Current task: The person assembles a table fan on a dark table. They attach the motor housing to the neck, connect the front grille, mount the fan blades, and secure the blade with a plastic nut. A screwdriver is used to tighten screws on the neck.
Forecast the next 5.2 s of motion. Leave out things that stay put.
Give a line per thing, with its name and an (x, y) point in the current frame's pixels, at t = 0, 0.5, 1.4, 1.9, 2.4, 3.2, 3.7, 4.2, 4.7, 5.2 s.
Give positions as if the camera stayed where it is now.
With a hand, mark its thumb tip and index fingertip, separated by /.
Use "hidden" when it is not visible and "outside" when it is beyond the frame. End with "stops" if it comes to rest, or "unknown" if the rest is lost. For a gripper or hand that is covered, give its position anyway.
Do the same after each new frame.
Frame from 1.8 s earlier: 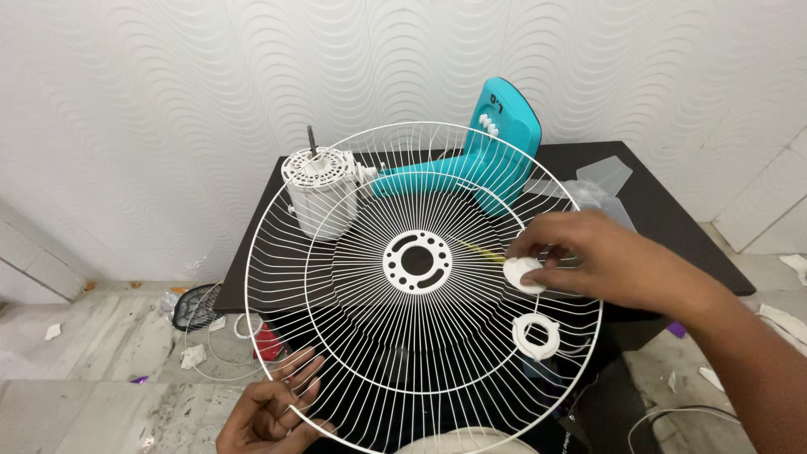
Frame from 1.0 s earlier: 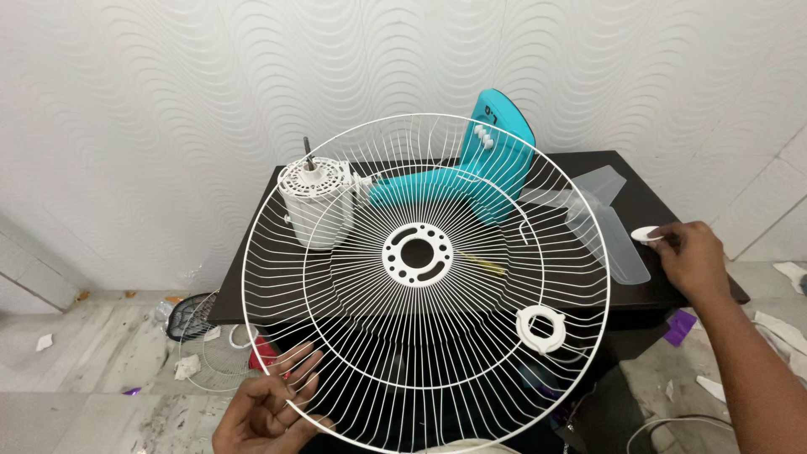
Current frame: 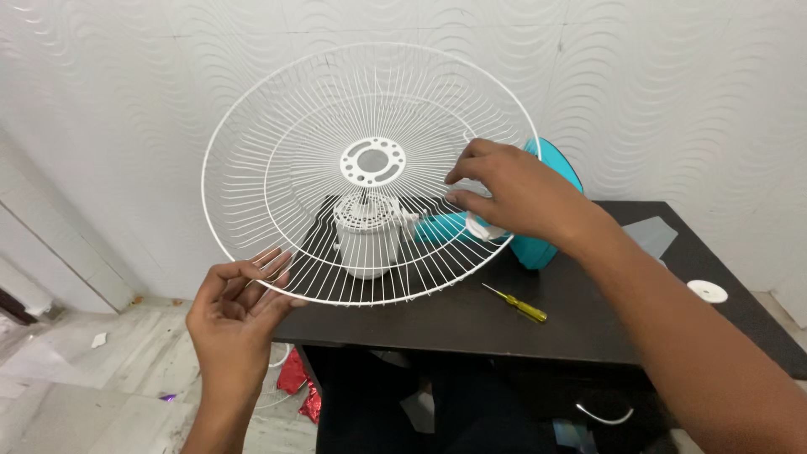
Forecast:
white wire fan grille: (373, 166) (356, 184) (357, 208) (358, 208) (363, 209) (362, 221) (360, 213) (365, 214) stops
white plastic locking ring: (483, 227) (447, 224) (432, 203) hidden hidden hidden hidden hidden hidden (421, 197)
turquoise fan stand with white motor: (454, 227) (454, 227) (454, 227) (454, 227) (487, 226) (472, 241) (473, 233) (478, 234) (477, 233) (466, 237)
left hand: (287, 292)/(264, 272) (290, 277)/(268, 258) (306, 284)/(279, 266) (326, 304)/(239, 265) (396, 241)/(346, 202) (401, 262)/(361, 226) (392, 264)/(357, 229) (389, 264)/(355, 230) (387, 267)/(356, 232) (385, 269)/(355, 233)
right hand: (447, 200)/(453, 187) (441, 244)/(442, 212) (428, 221)/(415, 196) (421, 223)/(419, 227) (427, 290)/(423, 267) (473, 290)/(458, 280) (412, 318)/(397, 302) (424, 312)/(419, 308) (440, 318)/(425, 303) (424, 174)/(408, 189)

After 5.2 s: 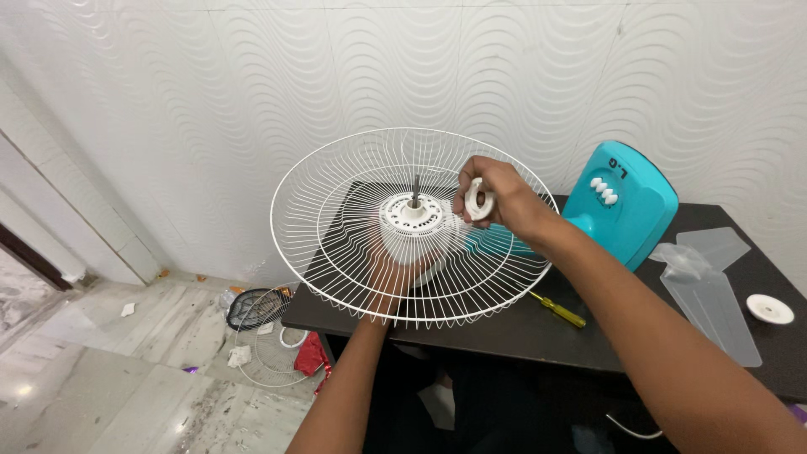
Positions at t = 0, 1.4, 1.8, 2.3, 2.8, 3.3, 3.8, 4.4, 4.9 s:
white plastic locking ring: (478, 199) (419, 198) (415, 195) (418, 200) (418, 200) (418, 201) (414, 204) (417, 201) (420, 201)
turquoise fan stand with white motor: (517, 240) (560, 271) stops
left hand: (426, 267)/(395, 228) (416, 222)/(410, 185) (412, 212)/(404, 185) (412, 216)/(400, 197) (413, 211)/(403, 192) (409, 218)/(408, 193) (407, 207)/(402, 188) (407, 215)/(397, 200) (409, 210)/(404, 189)
right hand: (484, 175)/(463, 189) (426, 216)/(415, 174) (425, 210)/(419, 176) (427, 203)/(422, 184) (428, 205)/(427, 191) (427, 217)/(426, 189) (424, 185)/(434, 194) (431, 187)/(432, 195) (434, 171)/(436, 197)

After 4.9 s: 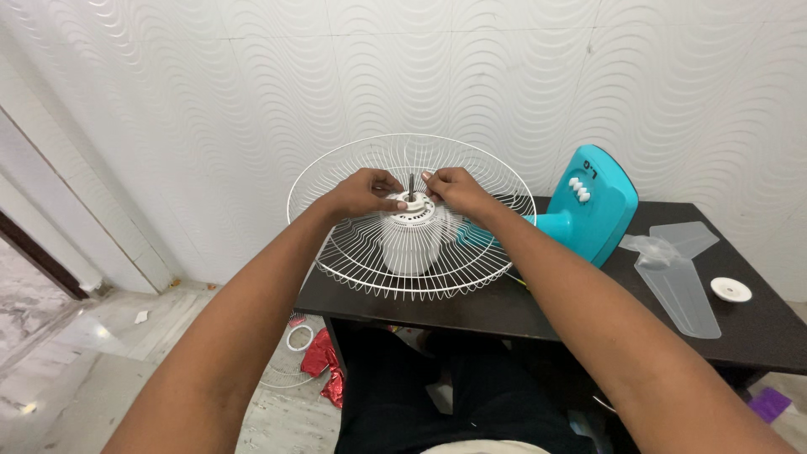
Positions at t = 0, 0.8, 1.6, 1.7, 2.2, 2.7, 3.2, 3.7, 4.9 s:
right hand: (423, 174)/(426, 198) (435, 205)/(420, 193) stops

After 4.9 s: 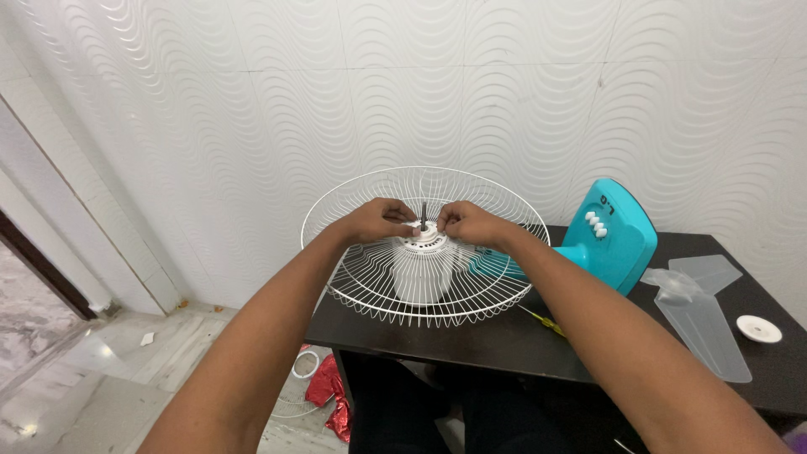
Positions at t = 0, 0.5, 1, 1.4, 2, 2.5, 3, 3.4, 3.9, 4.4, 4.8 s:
left hand: (409, 235)/(407, 220) (410, 237)/(408, 219) (411, 233)/(412, 218) (412, 239)/(413, 219) (412, 225)/(414, 219) (410, 233)/(414, 220) (416, 243)/(413, 219) (410, 233)/(408, 205) (419, 246)/(411, 200) (416, 237)/(414, 187) (410, 234)/(416, 190)
right hand: (445, 234)/(436, 230) (444, 235)/(437, 233) (445, 235)/(433, 224) (445, 235)/(435, 227) (447, 235)/(432, 224) (448, 234)/(431, 221) (450, 234)/(433, 222) (450, 237)/(429, 219) (449, 232)/(440, 231) (444, 236)/(426, 216) (444, 228)/(436, 224)

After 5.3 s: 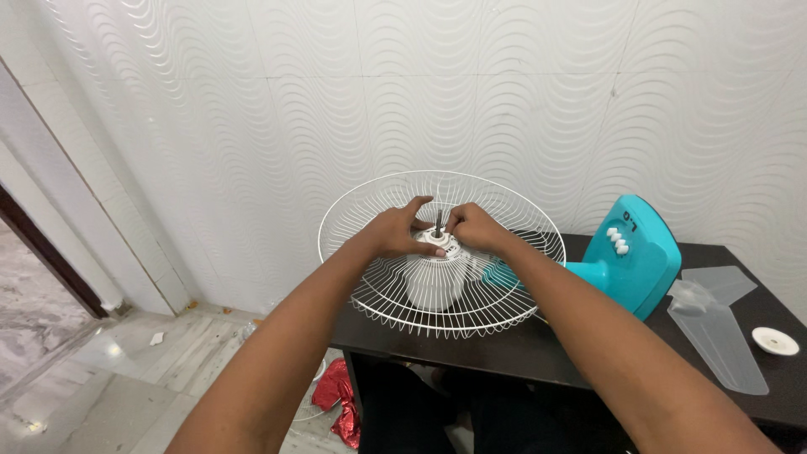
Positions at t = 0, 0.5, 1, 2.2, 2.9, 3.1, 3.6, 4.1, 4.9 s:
translucent three-blade fan propeller: (695, 298) (695, 298) (695, 298) (695, 298) (695, 298) (695, 298) (695, 298) (698, 304) (687, 124)
left hand: (439, 255)/(426, 197) (434, 250)/(427, 203) (426, 242)/(428, 208) (421, 236)/(425, 195) (516, 207)/(514, 174) (686, 322)/(693, 289) (687, 400)/(693, 360) (693, 406)/(709, 374) (467, 225)/(460, 188)
right hand: (458, 234)/(448, 235) (459, 238)/(449, 234) (464, 241)/(452, 237) (454, 229)/(444, 230) (692, 229)/(675, 199) (802, 297)/(791, 271) (740, 370)/(765, 352) (713, 356)/(731, 337) (788, 213)/(763, 194)

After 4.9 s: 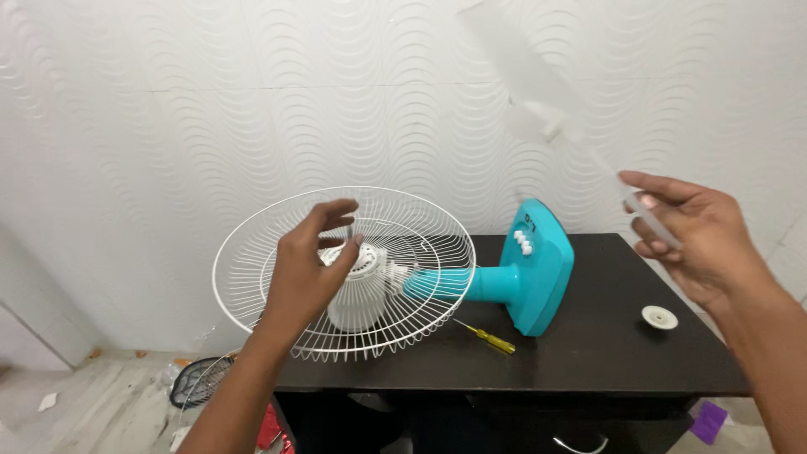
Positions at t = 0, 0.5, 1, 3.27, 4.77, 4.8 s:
round white blade cap nut: (658, 318) (658, 318) (658, 318) (663, 309) (360, 220) (354, 218)
translucent three-blade fan propeller: (552, 126) (354, 200) (340, 216) (322, 235) (357, 235) (354, 233)
left hand: (365, 237)/(354, 202) (280, 200)/(235, 163) (260, 237)/(255, 231) outside/(378, 436) (352, 250)/(336, 209) (353, 250)/(336, 209)
right hand: (636, 199)/(619, 184) (443, 213)/(425, 208) (430, 223)/(415, 215) (635, 290)/(649, 292) (363, 225)/(363, 206) (356, 221)/(355, 205)

